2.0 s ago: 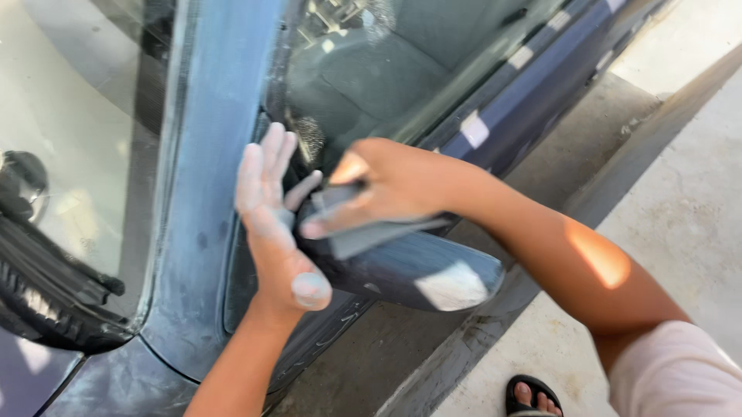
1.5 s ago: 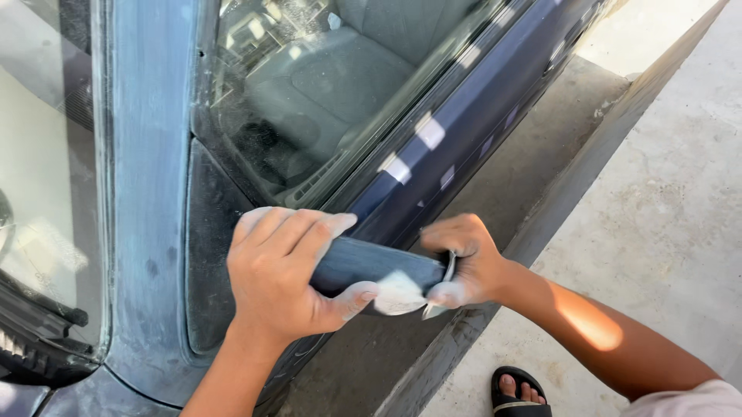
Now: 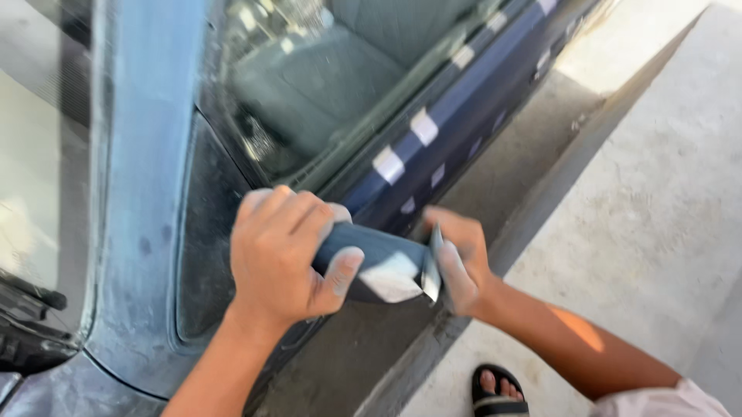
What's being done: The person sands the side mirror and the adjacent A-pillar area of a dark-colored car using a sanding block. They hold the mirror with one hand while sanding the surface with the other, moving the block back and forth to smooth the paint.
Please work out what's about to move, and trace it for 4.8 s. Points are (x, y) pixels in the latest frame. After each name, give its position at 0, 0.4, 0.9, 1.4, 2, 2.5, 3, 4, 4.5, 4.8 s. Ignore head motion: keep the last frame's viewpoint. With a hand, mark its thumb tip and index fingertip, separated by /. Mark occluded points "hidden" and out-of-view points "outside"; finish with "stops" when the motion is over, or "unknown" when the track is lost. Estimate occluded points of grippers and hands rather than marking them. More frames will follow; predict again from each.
folded gray sandpaper: (431, 265) (424, 264) (441, 272) (423, 266) (405, 264) (437, 281) (437, 277) (398, 279) (414, 277) (477, 253)
right hand: (446, 247)/(431, 269) (432, 248)/(428, 257) (447, 267)/(427, 257) (424, 254)/(409, 241) (410, 243)/(392, 248) (434, 250)/(388, 247) (436, 251)/(388, 224) (380, 246)/(367, 255) (416, 240)/(377, 220) (474, 227)/(485, 263)

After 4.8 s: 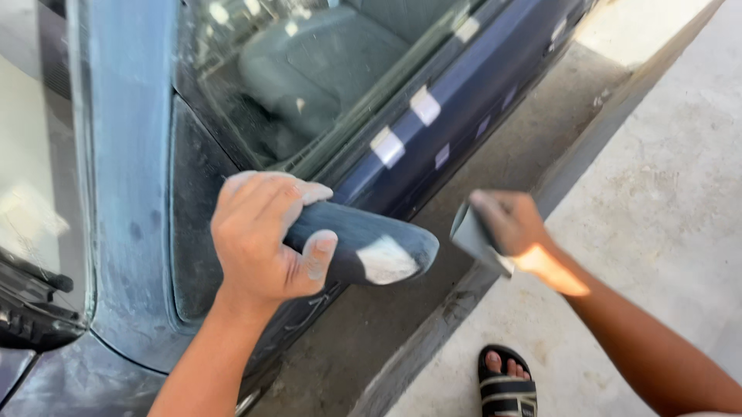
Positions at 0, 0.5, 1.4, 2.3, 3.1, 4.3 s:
folded gray sandpaper: (478, 236) (396, 237) (412, 275) (380, 248) (359, 233) (374, 245)
left hand: (329, 245)/(329, 211) (329, 244)/(328, 211) (323, 248)/(324, 209) (303, 286)/(329, 211) (299, 312)/(328, 207) (308, 298)/(330, 212)
right hand: (475, 208)/(487, 246) (409, 220)/(392, 198) (422, 314)/(402, 274) (397, 305)/(369, 262) (373, 287)/(342, 248) (397, 296)/(361, 269)

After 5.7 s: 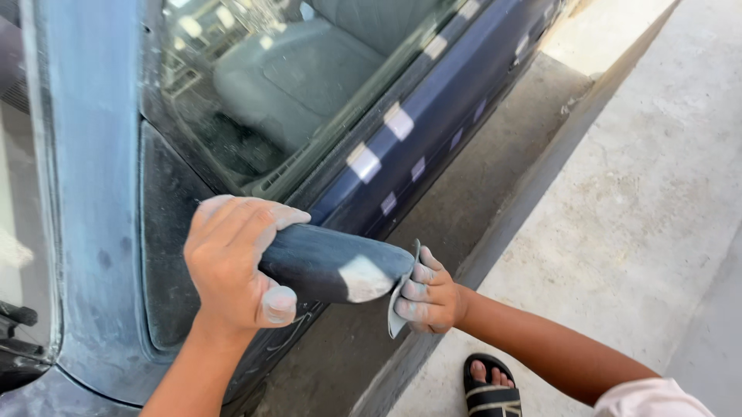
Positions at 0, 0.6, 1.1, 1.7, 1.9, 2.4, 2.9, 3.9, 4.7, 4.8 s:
folded gray sandpaper: (403, 290) (400, 285) (392, 274) (395, 278) (405, 285) (401, 269) (407, 263) (403, 271) (413, 264) (414, 267)
left hand: (282, 331)/(299, 230) (280, 297)/(301, 230) (281, 298)/(301, 228) (285, 294)/(304, 230) (289, 287)/(305, 228) (289, 295)/(304, 231) (298, 280)/(307, 225) (294, 275)/(307, 226) (289, 285)/(305, 229) (291, 286)/(305, 229)
right hand: (415, 326)/(389, 317) (408, 332)/(403, 297) (407, 327)/(400, 294) (411, 327)/(399, 300) (413, 322)/(403, 301) (411, 317)/(404, 287) (413, 308)/(406, 275) (411, 313)/(407, 286) (420, 299)/(407, 278) (426, 277)/(409, 273)

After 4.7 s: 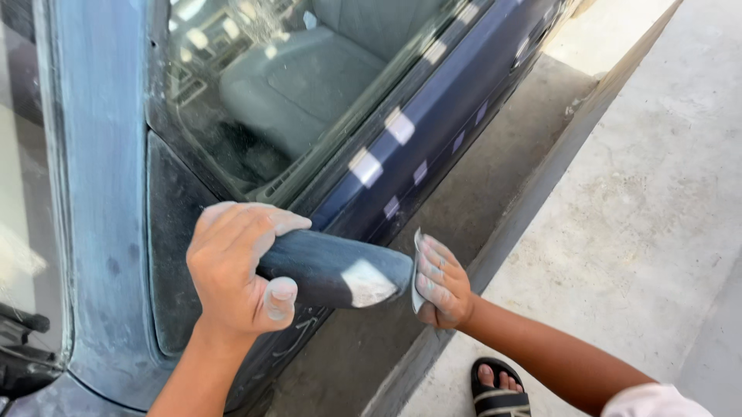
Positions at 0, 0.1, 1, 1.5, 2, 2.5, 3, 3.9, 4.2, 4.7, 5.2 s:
folded gray sandpaper: (417, 271) (420, 275) (404, 256) (407, 285) (396, 257) (413, 277) (390, 255) (356, 241) (352, 244) (337, 247) (382, 262)
left hand: (288, 291)/(307, 237) (291, 292)/(307, 237) (300, 287)/(309, 240) (297, 287)/(306, 241) (295, 289)/(306, 243) (301, 286)/(308, 242) (299, 282)/(309, 240) (277, 302)/(308, 241) (281, 300)/(309, 243) (265, 314)/(299, 243) (277, 332)/(297, 238)
right hand: (425, 307)/(412, 286) (432, 285)/(415, 281) (405, 259)/(420, 266) (407, 291)/(420, 283) (408, 257)/(416, 264) (419, 282)/(420, 272) (382, 267)/(409, 259) (333, 265)/(380, 239) (329, 269)/(380, 234) (312, 281)/(367, 238) (350, 284)/(418, 248)

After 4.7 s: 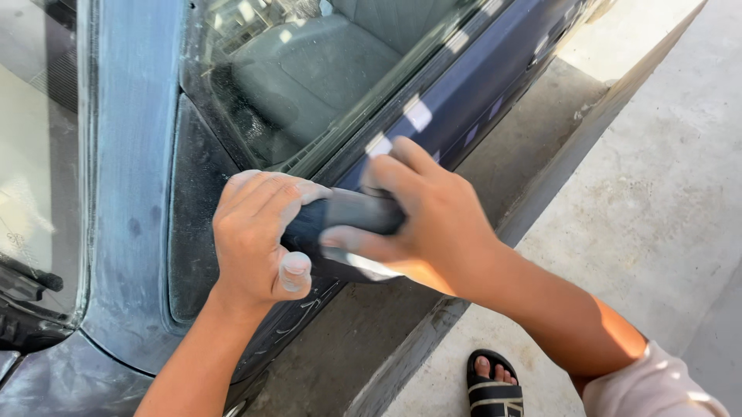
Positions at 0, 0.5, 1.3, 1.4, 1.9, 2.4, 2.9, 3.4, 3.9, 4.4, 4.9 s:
folded gray sandpaper: (362, 221) (407, 237) (380, 223) (387, 225) (324, 215) (319, 217) (391, 228) (325, 182) (411, 258) (279, 187) (361, 241)
left hand: (304, 268)/(327, 213) (312, 289)/(327, 207) (218, 239)/(274, 182) (216, 242)/(276, 184) (199, 228)/(273, 185) (182, 228)/(265, 173) (190, 228)/(263, 169) (160, 260)/(200, 165) (206, 247)/(253, 157) (152, 245)/(243, 144) (145, 244)/(229, 146)
right hand: (335, 253)/(392, 215) (373, 257)/(443, 226) (350, 250)/(418, 217) (350, 255)/(424, 227) (306, 236)/(372, 210) (295, 246)/(359, 222) (360, 240)/(428, 235) (326, 200)/(359, 203) (429, 295)/(372, 278) (293, 217)/(257, 193) (380, 292)/(322, 276)

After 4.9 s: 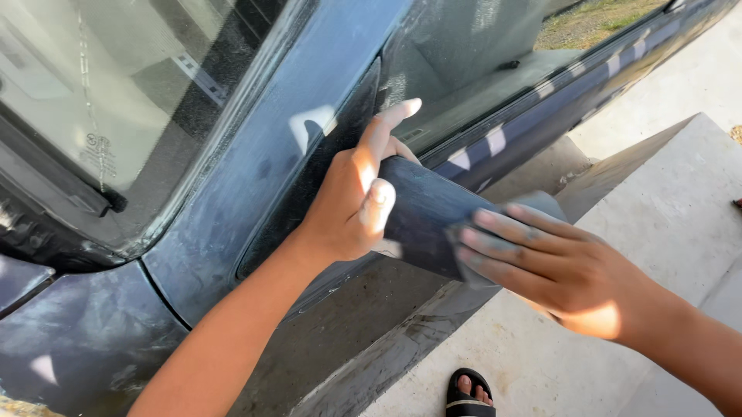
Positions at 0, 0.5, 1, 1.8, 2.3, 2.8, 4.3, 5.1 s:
folded gray sandpaper: (506, 237) (473, 217) (448, 196) (521, 246) (486, 231) (453, 219) (424, 197) (531, 234)
left hand: (383, 186)/(414, 110) (379, 179)/(404, 103) (384, 184)/(401, 108) (388, 196)/(403, 106) (363, 184)/(399, 103) (357, 184)/(390, 104) (350, 202)/(396, 105) (411, 212)/(410, 103)
right hand: (502, 289)/(464, 261) (479, 263)/(432, 236) (470, 241)/(421, 214) (524, 298)/(481, 262) (491, 281)/(439, 252) (467, 267)/(422, 238) (436, 260)/(391, 229) (533, 279)/(478, 254)

